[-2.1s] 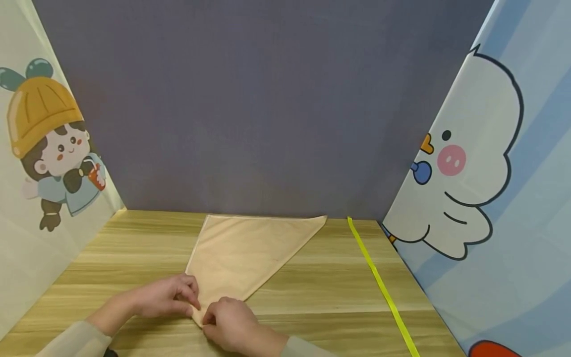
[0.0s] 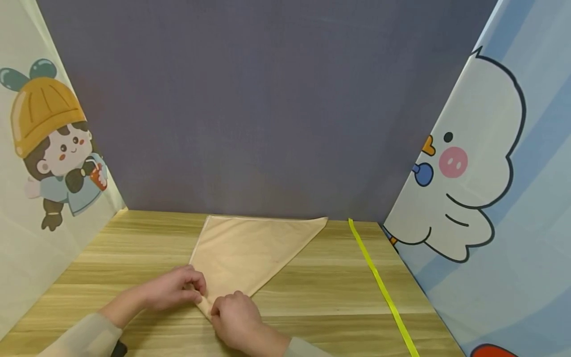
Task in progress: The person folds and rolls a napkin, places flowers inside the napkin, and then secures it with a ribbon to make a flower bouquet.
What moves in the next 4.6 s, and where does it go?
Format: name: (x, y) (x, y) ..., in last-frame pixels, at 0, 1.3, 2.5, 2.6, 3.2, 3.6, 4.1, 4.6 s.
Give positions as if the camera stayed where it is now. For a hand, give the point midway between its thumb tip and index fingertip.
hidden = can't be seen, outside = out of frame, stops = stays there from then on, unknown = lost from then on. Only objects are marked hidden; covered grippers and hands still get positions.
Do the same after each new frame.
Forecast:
left hand: (201, 302) (208, 301) (217, 294) stops
right hand: (212, 321) (217, 321) (222, 310) (222, 311) (226, 306) (228, 305) (228, 309) (225, 314)

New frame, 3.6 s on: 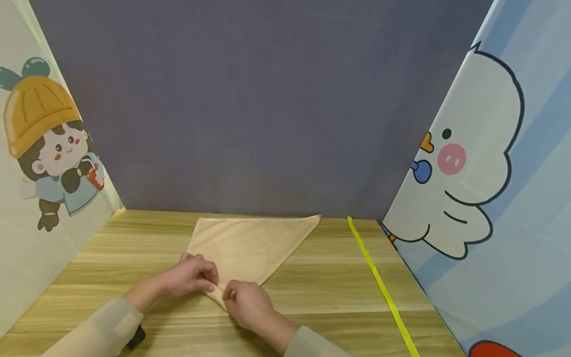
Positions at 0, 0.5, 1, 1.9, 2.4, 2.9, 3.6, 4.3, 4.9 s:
left hand: (215, 291) (215, 293) (213, 294) (210, 301) (215, 297) stops
right hand: (226, 304) (226, 308) (223, 313) (230, 316) (234, 312) (235, 313) (235, 318) (237, 314) (238, 312)

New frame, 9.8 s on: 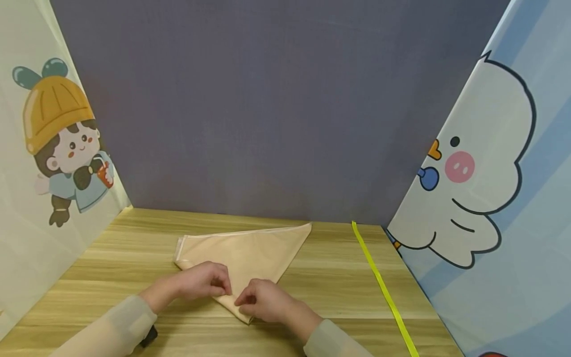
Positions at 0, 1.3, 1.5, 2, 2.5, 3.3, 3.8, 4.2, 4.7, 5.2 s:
right hand: (238, 313) (240, 311) (241, 307) (241, 308) (240, 313) (247, 304) (248, 305) (247, 309) (250, 315) (256, 309)

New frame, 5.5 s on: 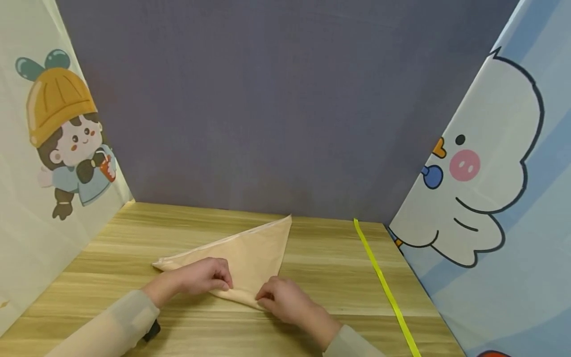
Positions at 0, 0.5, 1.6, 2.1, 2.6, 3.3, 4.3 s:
right hand: (258, 305) (258, 303) (264, 303) (264, 303) (265, 302) (266, 298) (269, 298)

